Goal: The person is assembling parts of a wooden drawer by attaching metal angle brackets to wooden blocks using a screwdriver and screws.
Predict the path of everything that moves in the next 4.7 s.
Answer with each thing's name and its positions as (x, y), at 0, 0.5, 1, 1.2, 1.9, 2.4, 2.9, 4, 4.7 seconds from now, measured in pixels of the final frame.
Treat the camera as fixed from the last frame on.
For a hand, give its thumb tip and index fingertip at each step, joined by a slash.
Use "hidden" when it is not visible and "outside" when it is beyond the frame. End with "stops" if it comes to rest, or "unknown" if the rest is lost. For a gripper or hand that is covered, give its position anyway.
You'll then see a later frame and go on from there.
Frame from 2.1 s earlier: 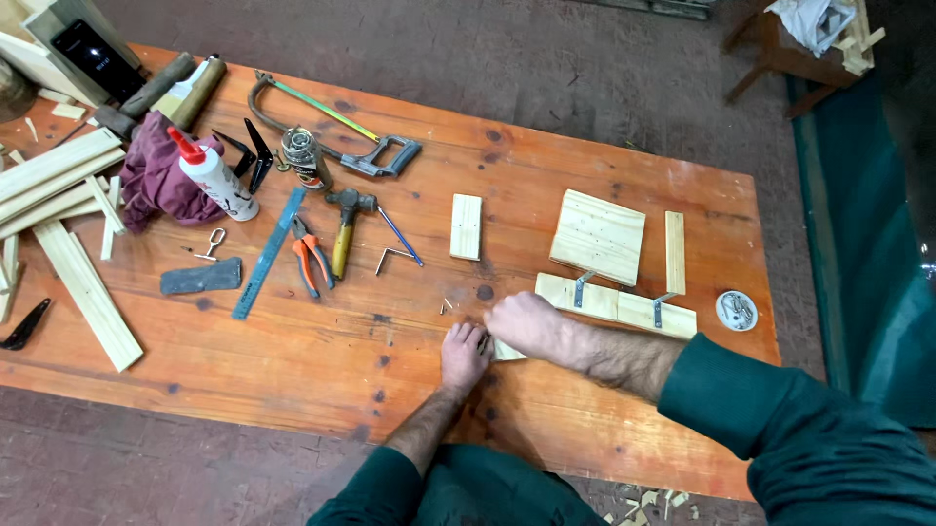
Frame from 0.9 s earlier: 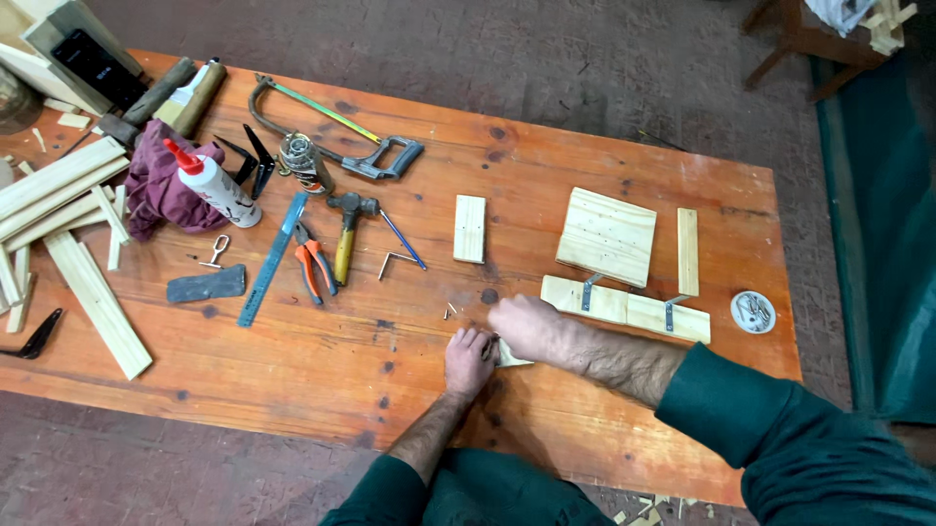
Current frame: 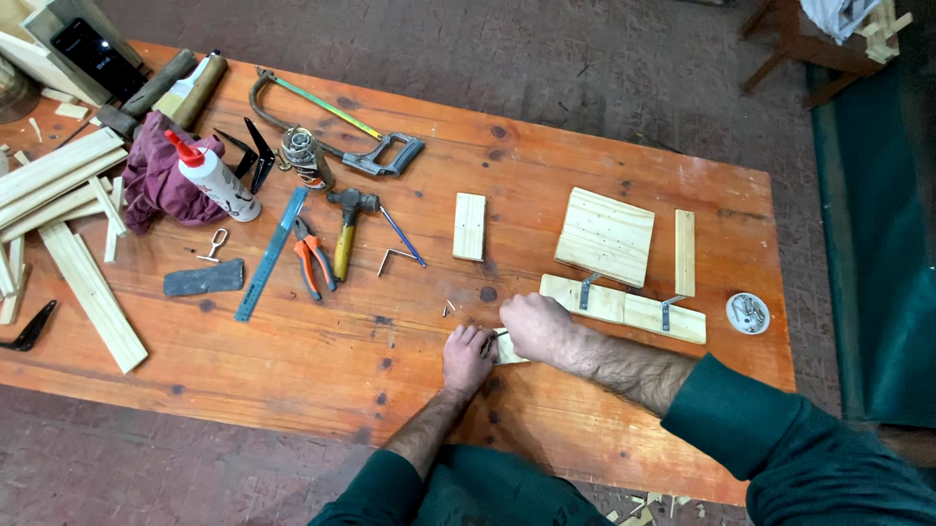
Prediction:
right hand: (519, 333)/(516, 323) (508, 335)/(506, 340) (514, 328)/(503, 321) (512, 335)/(508, 341) (521, 333)/(512, 333) (517, 328)/(511, 328) (511, 321)/(518, 318) (505, 326)/(512, 339) (510, 328)/(516, 338)

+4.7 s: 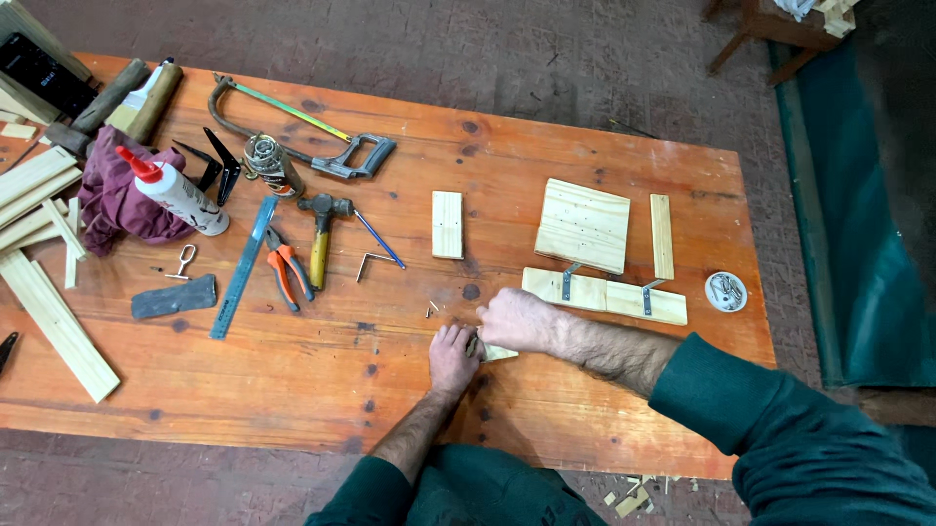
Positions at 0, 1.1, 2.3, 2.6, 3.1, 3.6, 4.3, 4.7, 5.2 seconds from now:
black-handled screwdriver: (490, 329) (488, 329) (489, 328) (493, 327) (489, 330) (491, 325) (508, 323) (560, 321) (551, 327)
small metal screw: (427, 313) (427, 313) (427, 313) (427, 313) (427, 313) (427, 313) (427, 313) (431, 313) (453, 326)
left hand: (478, 340)/(476, 331) (481, 341)/(478, 334) (480, 337)/(478, 331) (480, 337)/(479, 330) (481, 338)/(477, 332) (481, 337)/(479, 329) (482, 338)/(480, 330) (435, 316)/(437, 302) (428, 319)/(432, 310)
right hand: (494, 328)/(501, 337) (505, 340)/(498, 330) (499, 323)/(499, 331) (493, 332)/(498, 318) (498, 325)/(501, 333) (499, 328)/(498, 322) (511, 327)/(510, 325) (553, 329)/(551, 325) (546, 335)/(542, 327)

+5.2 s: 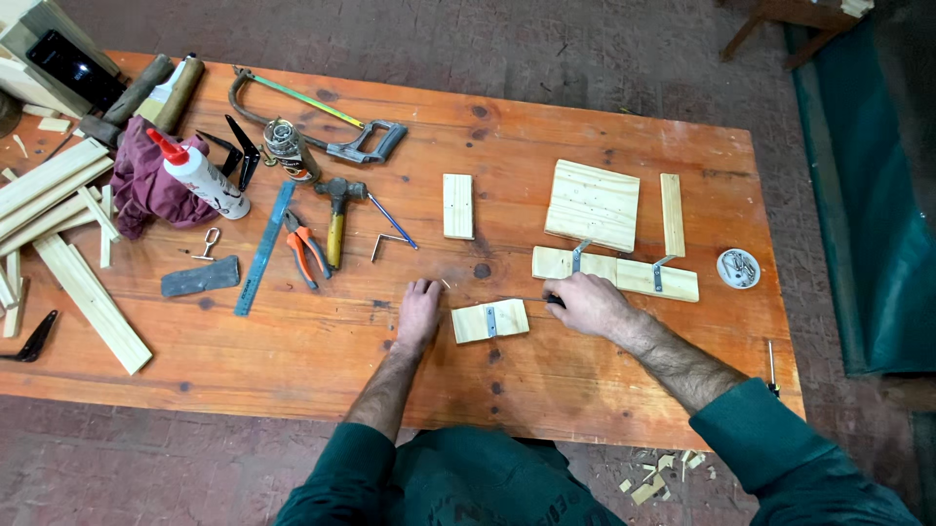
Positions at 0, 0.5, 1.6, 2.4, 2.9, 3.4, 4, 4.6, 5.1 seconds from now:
black-handled screwdriver: (556, 300) (556, 296) (550, 303) (533, 312) (530, 313) (512, 317) (503, 316) (501, 317) (493, 319)
small metal screw: (462, 304) (484, 316) (492, 327) (489, 327) (491, 329) hidden hidden hidden hidden
left hand: (437, 299)/(441, 290) (480, 328)/(488, 319) (493, 332)/(497, 312) (498, 335)/(497, 315) stops
right hand: (550, 307)/(547, 300) (550, 303)/(548, 296) (553, 312)/(556, 308) (547, 314)/(539, 317) (545, 312)/(539, 317) (524, 318)/(523, 323) (517, 323)/(513, 317) (517, 320)/(512, 318) (507, 313)/(505, 319)

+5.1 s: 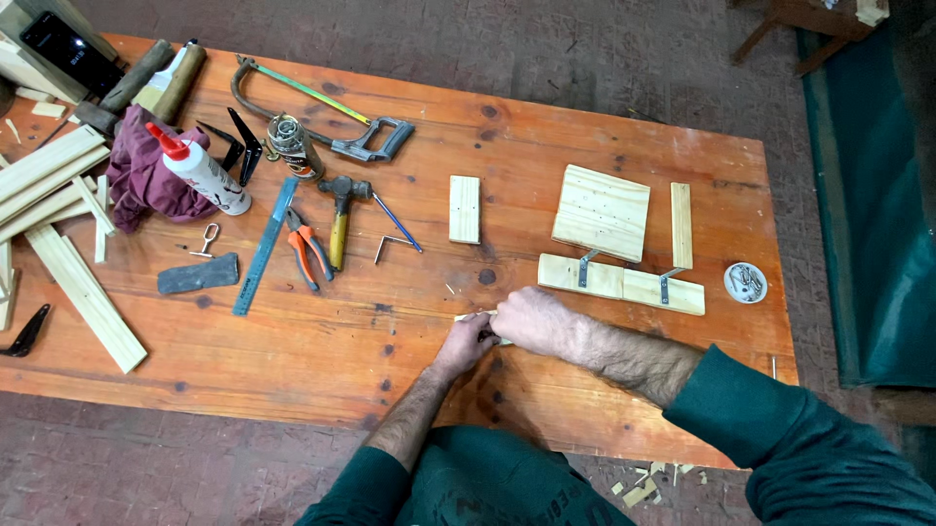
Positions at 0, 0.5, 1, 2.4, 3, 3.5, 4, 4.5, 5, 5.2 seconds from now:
left hand: (501, 341)/(497, 325) (500, 341)/(500, 326) (499, 341)/(500, 325) (496, 340)/(495, 331) (477, 340)/(486, 317) (499, 349)/(491, 308) stops

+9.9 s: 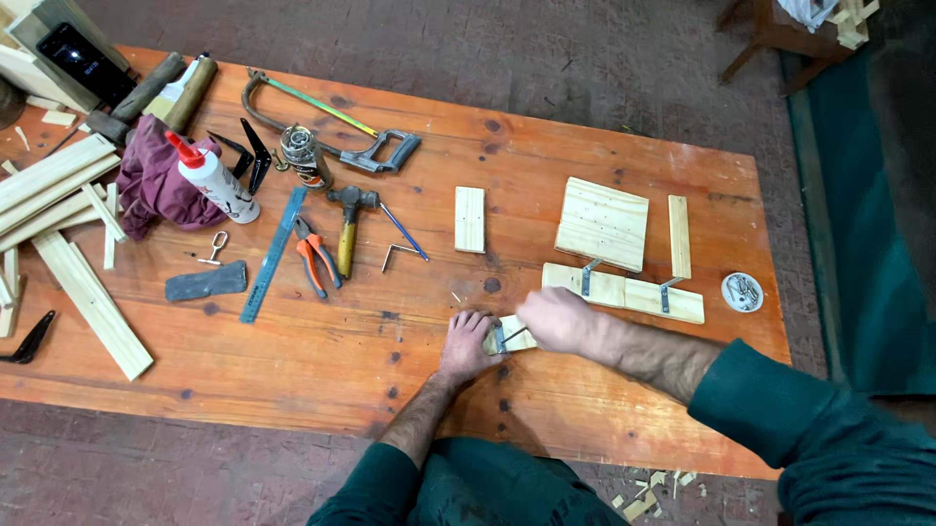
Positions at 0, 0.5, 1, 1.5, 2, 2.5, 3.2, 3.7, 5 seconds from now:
right hand: (540, 328)/(540, 327) (530, 335)/(530, 332) (522, 332)/(528, 335) (526, 335)/(532, 329) (528, 334)/(532, 333) (528, 334)/(529, 339) (526, 340)/(525, 345) (527, 335)/(527, 326) (526, 333)/(524, 325)

